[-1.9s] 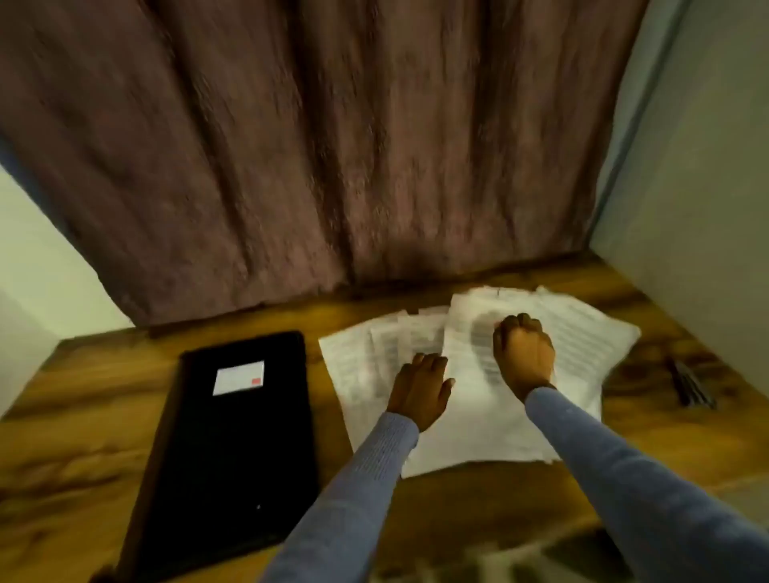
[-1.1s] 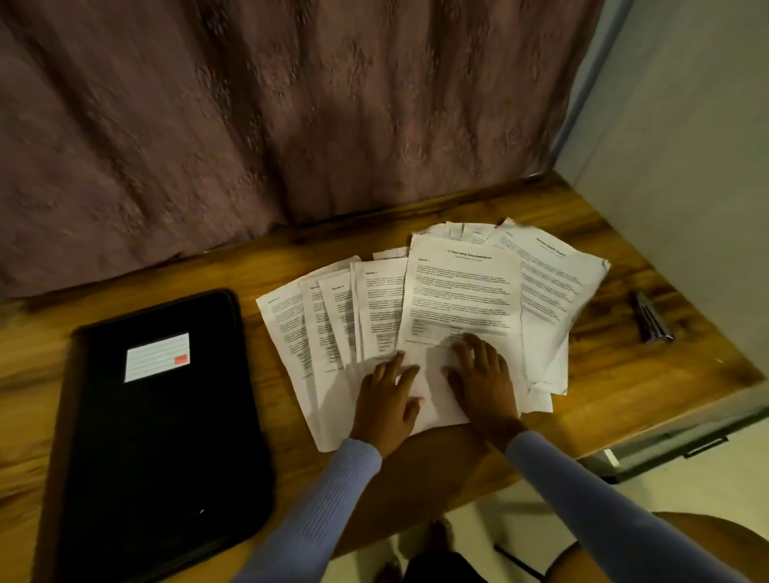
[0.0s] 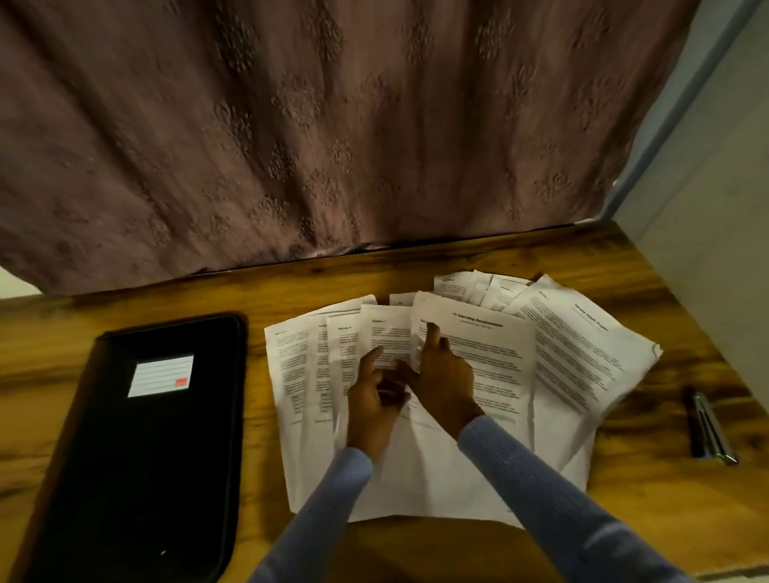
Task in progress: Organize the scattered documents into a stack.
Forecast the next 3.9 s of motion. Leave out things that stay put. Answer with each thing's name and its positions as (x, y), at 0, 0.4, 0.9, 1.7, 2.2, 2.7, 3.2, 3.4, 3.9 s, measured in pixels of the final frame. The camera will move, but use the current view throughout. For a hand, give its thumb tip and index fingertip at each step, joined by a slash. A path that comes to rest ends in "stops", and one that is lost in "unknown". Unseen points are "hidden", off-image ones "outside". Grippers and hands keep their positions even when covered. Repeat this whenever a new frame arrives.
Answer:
printed document stack (Internship Documentation): (451, 409) (427, 408) (406, 409) (388, 413) (383, 412) (374, 413) (371, 419) (374, 419) (347, 416)
left hand: (408, 375)/(387, 347) (361, 370)/(351, 350) (353, 375)/(346, 372) (339, 381)/(328, 362) (325, 383)/(308, 355) (298, 380)/(282, 365) (329, 386)/(317, 350) (332, 394)/(320, 360) (302, 390)/(302, 372)
right hand: (400, 355)/(428, 322) (390, 355)/(396, 356) (387, 358)/(386, 357) (373, 347)/(373, 324) (366, 340)/(367, 314) (364, 343)/(370, 323) (327, 340)/(346, 335) (340, 341)/(358, 322) (304, 366)/(314, 344)

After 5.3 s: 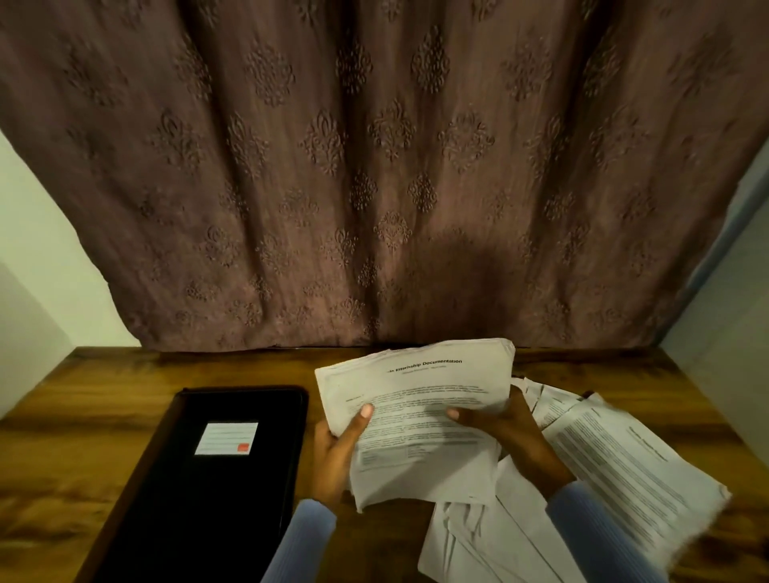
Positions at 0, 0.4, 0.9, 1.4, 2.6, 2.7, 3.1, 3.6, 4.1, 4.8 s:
printed document stack (Internship Documentation): (418, 421) (420, 426) (424, 426) (388, 393) (428, 443) (428, 439) (430, 445) (427, 443) (426, 447) (427, 440)
left hand: (374, 411)/(369, 395) (383, 408)/(363, 389) (386, 417)/(377, 401) (351, 387)/(341, 375) (370, 436)/(360, 414) (371, 436)/(361, 413) (373, 444)/(363, 421) (369, 441)/(356, 418) (368, 443)/(359, 421) (339, 418)/(346, 401)
right hand: (446, 412)/(454, 379) (454, 417)/(464, 377) (444, 424)/(458, 389) (468, 425)/(471, 412) (493, 437)/(499, 409) (496, 423)/(503, 398) (523, 414)/(520, 405) (538, 402)/(527, 390) (543, 408)/(529, 392) (540, 395)/(530, 383)

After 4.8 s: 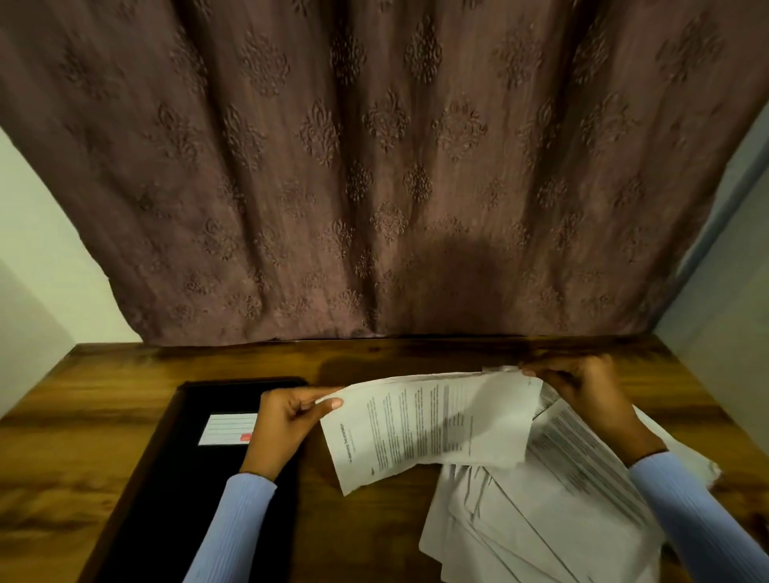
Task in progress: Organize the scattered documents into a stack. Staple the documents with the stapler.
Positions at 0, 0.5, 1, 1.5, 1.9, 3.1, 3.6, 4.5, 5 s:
printed document stack (Internship Documentation): (427, 423) (430, 426) (426, 429) (427, 428) (431, 426) (543, 466) (551, 476) (530, 460) (526, 464)
metal stapler: outside outside outside outside outside outside (728, 575) outside outside
left hand: (341, 404)/(347, 386) (337, 377)/(342, 368) (328, 397)/(330, 387) (333, 408)/(326, 395) (378, 519)/(374, 508) (519, 564)/(514, 541) (533, 575)/(520, 552) (502, 540)/(496, 518) (495, 542)/(491, 521)
right hand: (535, 379)/(525, 367) (522, 361)/(517, 343) (537, 435)/(533, 431) (533, 432)/(540, 427) (543, 452)/(546, 441) (707, 558)/(726, 529) (725, 558)/outside (543, 526)/(540, 553) (517, 559)/(501, 579)

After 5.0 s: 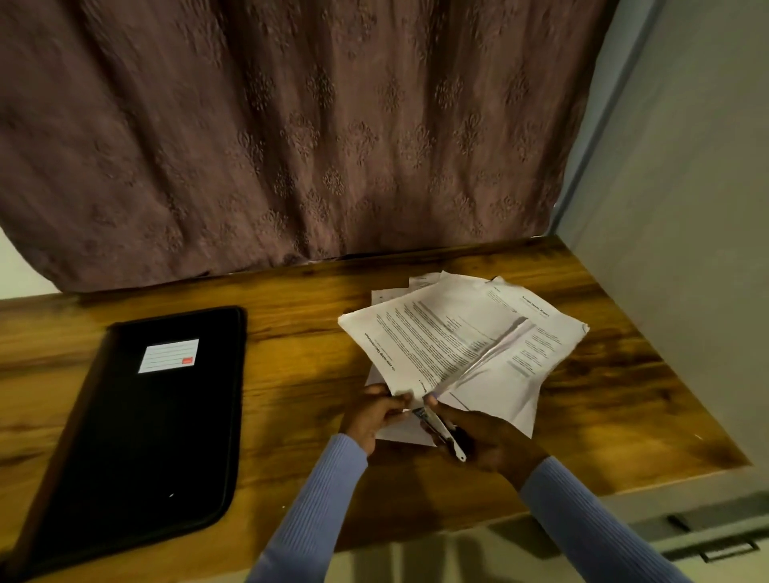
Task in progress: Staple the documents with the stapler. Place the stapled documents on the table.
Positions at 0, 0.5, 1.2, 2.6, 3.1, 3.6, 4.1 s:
printed document stack (Internship Documentation): (435, 337) (441, 336) (437, 341) (428, 344) (430, 342) (401, 288) (372, 307)
metal stapler: (440, 430) (437, 422) (434, 429) (600, 390) (598, 391) (614, 406) (614, 406)
left hand: (411, 398)/(409, 385) (413, 401)/(411, 384) (419, 386)/(414, 388) (423, 411)/(416, 390) (421, 401)/(413, 384) (348, 271)/(345, 260) (331, 309)/(314, 290)
right hand: (421, 399)/(415, 421) (414, 391)/(412, 412) (405, 403)/(406, 409) (597, 386)/(607, 387) (587, 390)/(615, 380) (425, 278)/(458, 238) (403, 301)/(410, 275)

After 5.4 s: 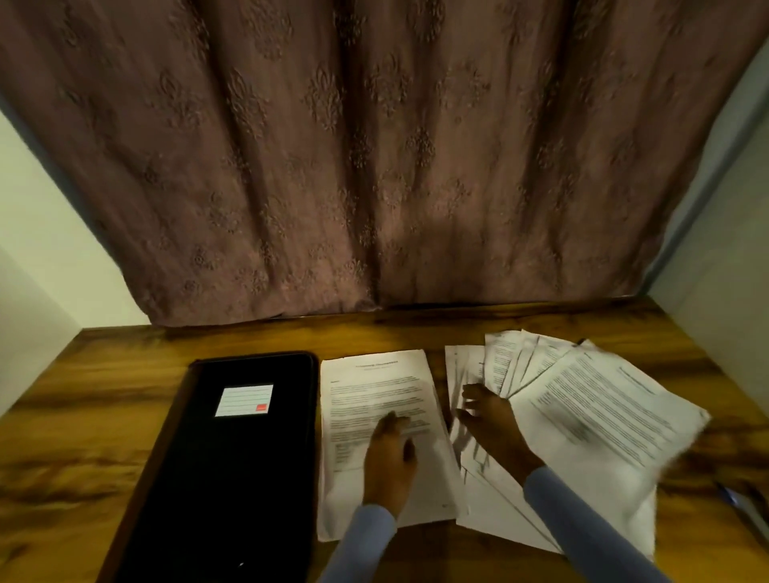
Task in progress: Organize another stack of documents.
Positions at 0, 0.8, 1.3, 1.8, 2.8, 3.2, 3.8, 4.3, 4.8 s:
printed document stack (Health Report): (595, 439) (591, 445) (592, 450) (591, 456) (604, 450) (616, 445) (589, 450) (588, 451) (600, 448)
left hand: (412, 440)/(410, 415) (550, 450)/(545, 413) (557, 417)/(546, 391) (538, 419)/(539, 411) (544, 392)/(554, 376) (538, 385)/(538, 367) (537, 371)/(531, 366) (527, 369)/(515, 367) (513, 365)/(514, 360)
right hand: (455, 411)/(460, 393) (579, 497)/(567, 434) (576, 511)/(568, 463) (537, 375)/(556, 386) (575, 365)/(577, 363) (565, 368)/(562, 371) (535, 369)/(541, 375) (532, 371)/(540, 373) (559, 366)/(555, 358)

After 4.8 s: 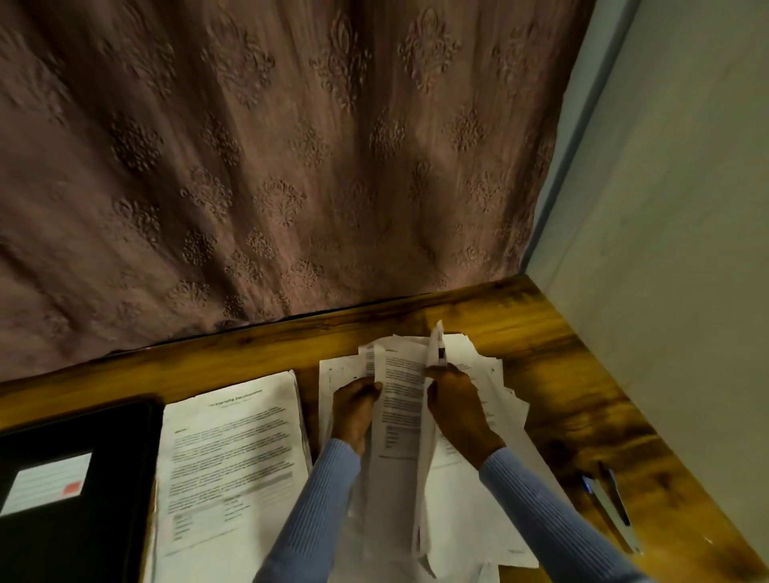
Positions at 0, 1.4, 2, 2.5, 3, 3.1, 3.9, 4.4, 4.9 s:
printed document stack (Health Report): (475, 451) (469, 445) (466, 447) (464, 451) (464, 451) (464, 452) (405, 402) (412, 367) (417, 379)
left hand: (380, 381)/(383, 374) (377, 401)/(359, 367) (375, 399)/(377, 389) (398, 444)/(397, 412) (389, 445)/(386, 404) (388, 444)/(386, 404) (373, 392)/(366, 364) (372, 367)/(351, 330) (375, 353)/(347, 325)
right hand: (423, 378)/(422, 367) (392, 373)/(403, 369) (413, 373)/(454, 332) (459, 378)/(465, 337) (454, 378)/(475, 327) (450, 380)/(475, 328) (424, 368)/(432, 341) (458, 362)/(475, 319) (456, 362)/(479, 312)

